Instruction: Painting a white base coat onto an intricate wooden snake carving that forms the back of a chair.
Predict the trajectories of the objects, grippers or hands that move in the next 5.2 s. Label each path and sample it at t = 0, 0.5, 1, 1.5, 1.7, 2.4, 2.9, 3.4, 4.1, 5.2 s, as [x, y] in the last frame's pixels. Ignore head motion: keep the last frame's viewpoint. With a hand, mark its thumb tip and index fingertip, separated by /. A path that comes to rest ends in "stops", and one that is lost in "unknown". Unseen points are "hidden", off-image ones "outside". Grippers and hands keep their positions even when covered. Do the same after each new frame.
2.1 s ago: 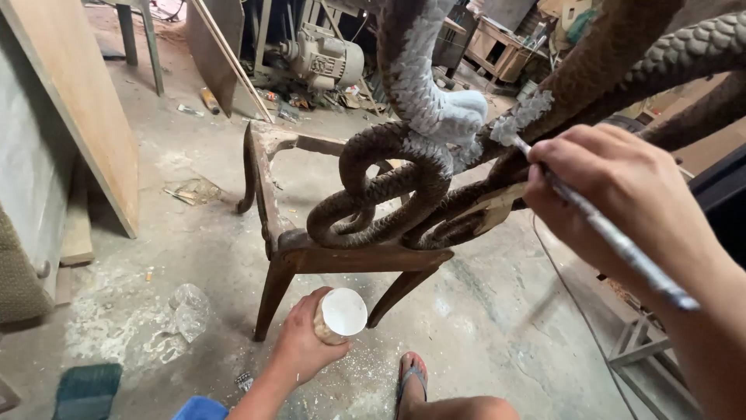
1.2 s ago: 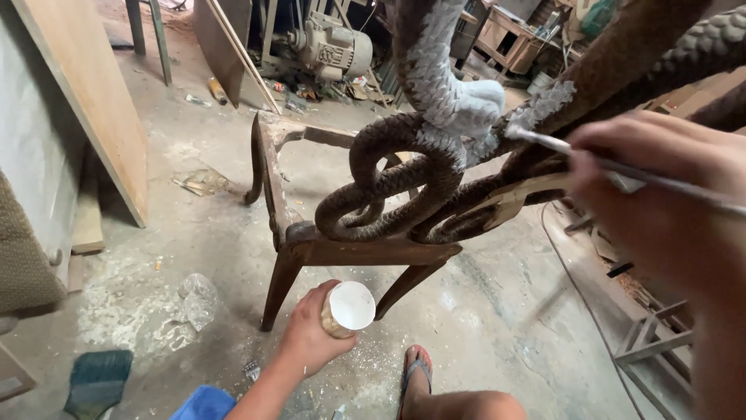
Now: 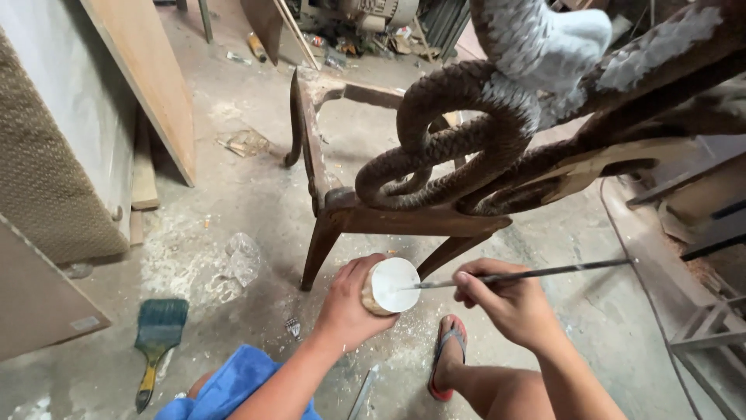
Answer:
long thin paintbrush: [519, 275] [550, 274] [741, 256] outside outside outside outside [741, 6] outside [664, 283]
right hand: [461, 279]/[454, 284] [506, 274]/[495, 280] [650, 244]/[637, 239] [737, 47]/[737, 35] [700, 41]/[699, 40] [682, 36]/[680, 40] [684, 24]/[686, 32] [626, 38]/[645, 61] [672, 41]/[681, 58] [627, 224]/[630, 184]

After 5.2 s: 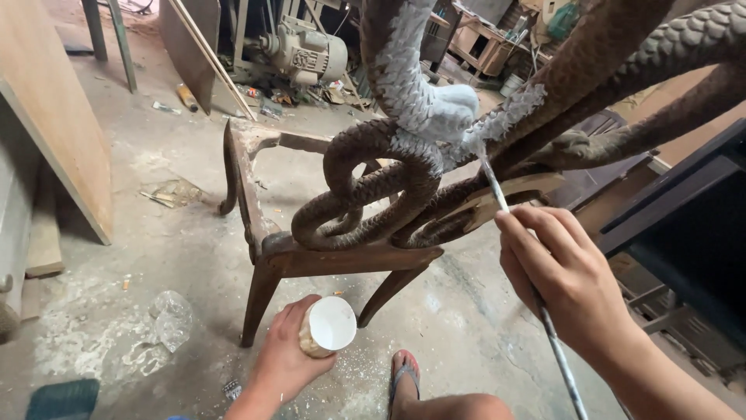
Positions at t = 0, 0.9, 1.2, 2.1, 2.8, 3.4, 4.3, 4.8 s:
long thin paintbrush: [532, 287] [523, 293] [528, 295] [523, 295] [507, 300] [501, 300] [503, 302] [527, 305]
right hand: [503, 244]/[497, 213] [499, 253]/[496, 229] [503, 248]/[499, 226] [499, 254]/[499, 232] [483, 263]/[483, 234] [478, 262]/[473, 230] [486, 274]/[477, 242] [504, 258]/[496, 228]

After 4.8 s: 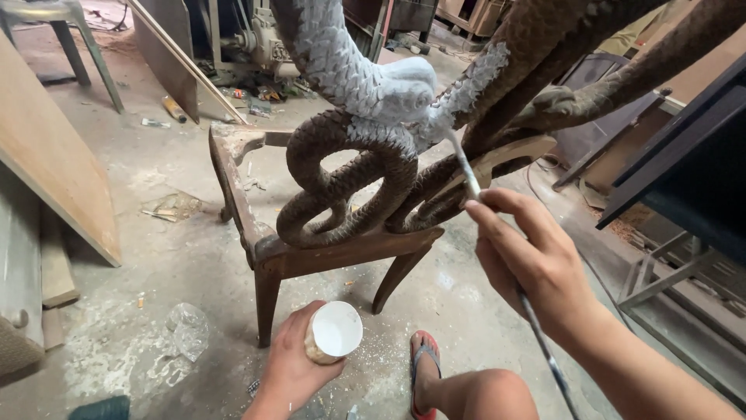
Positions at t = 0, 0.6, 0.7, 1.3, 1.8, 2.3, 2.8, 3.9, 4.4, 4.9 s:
paper cup of white paint: [333, 333] [333, 331] [334, 332] [337, 331] [329, 331] [334, 332] [333, 317] stops
long thin paintbrush: [513, 278] [532, 276] [526, 276] [505, 269] [534, 252] [545, 243] [621, 123] [502, 90] [542, 246] [493, 243]
left hand: [341, 364]/[322, 304] [340, 364]/[320, 305] [341, 364]/[322, 303] [346, 363]/[325, 303] [336, 360]/[317, 304] [333, 345]/[321, 304] [339, 345]/[320, 292] [336, 349]/[314, 296] stops
right hand: [483, 231]/[469, 202] [502, 224]/[489, 202] [496, 230]/[484, 208] [476, 224]/[467, 209] [498, 232]/[493, 216] [516, 236]/[514, 218] [512, 86]/[506, 76] [472, 81]/[479, 98] [500, 191]/[497, 183] [470, 223]/[467, 191]

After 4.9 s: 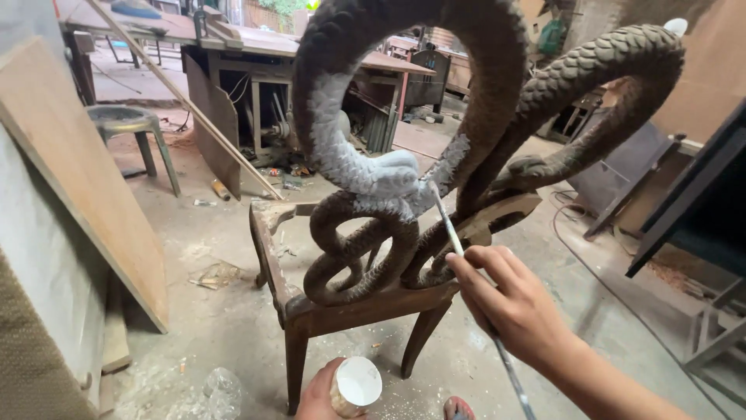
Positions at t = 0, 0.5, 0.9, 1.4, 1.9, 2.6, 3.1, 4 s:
paper cup of white paint: [356, 385] [353, 387] [352, 388] [354, 388] [354, 390] [352, 393] [352, 397] [350, 400]
long thin paintbrush: [479, 299] [459, 308] [454, 306] [461, 309] [479, 306] [471, 314] [485, 318] [498, 296]
right hand: [459, 282]/[451, 255] [457, 293]/[438, 259] [450, 288]/[435, 257] [450, 279]/[438, 245] [452, 261]/[451, 234] [444, 276]/[441, 254] [453, 278]/[452, 261] [480, 292]/[479, 276]

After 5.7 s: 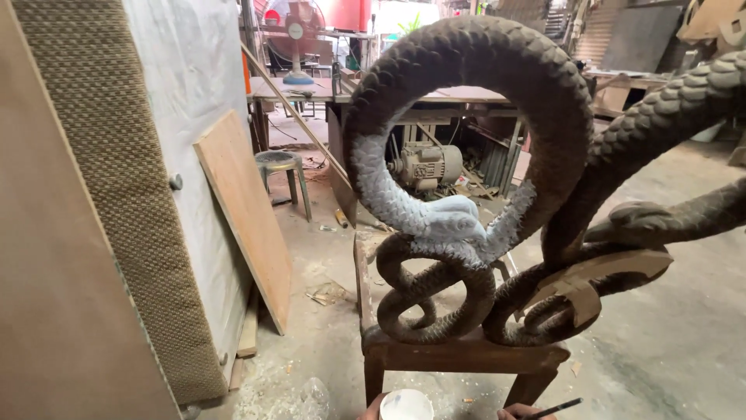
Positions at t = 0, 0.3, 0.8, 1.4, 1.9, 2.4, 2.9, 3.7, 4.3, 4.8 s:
long thin paintbrush: hidden hidden outside [530, 409] outside [556, 409] [641, 394] [632, 389] [606, 388] [589, 396]

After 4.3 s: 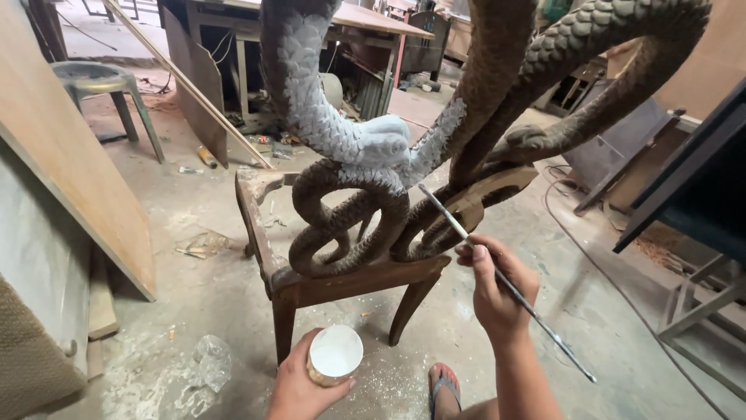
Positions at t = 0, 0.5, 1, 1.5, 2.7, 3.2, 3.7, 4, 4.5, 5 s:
paper cup of white paint: [333, 356] [333, 359] [332, 360] [323, 364] stops
long thin paintbrush: [501, 278] [489, 287] [489, 284] [485, 263] [469, 265] [474, 266] [471, 269] [474, 275] [482, 283] [478, 288]
left hand: [348, 385]/[321, 334] [348, 387]/[320, 336] [345, 389]/[321, 337] [339, 394]/[315, 344] stops
right hand: [476, 252]/[471, 239] [466, 266]/[462, 251] [465, 261]/[458, 244] [478, 252]/[467, 236] [467, 255]/[456, 242] [468, 255]/[457, 243] [465, 259]/[455, 247] [462, 263]/[453, 248] stops

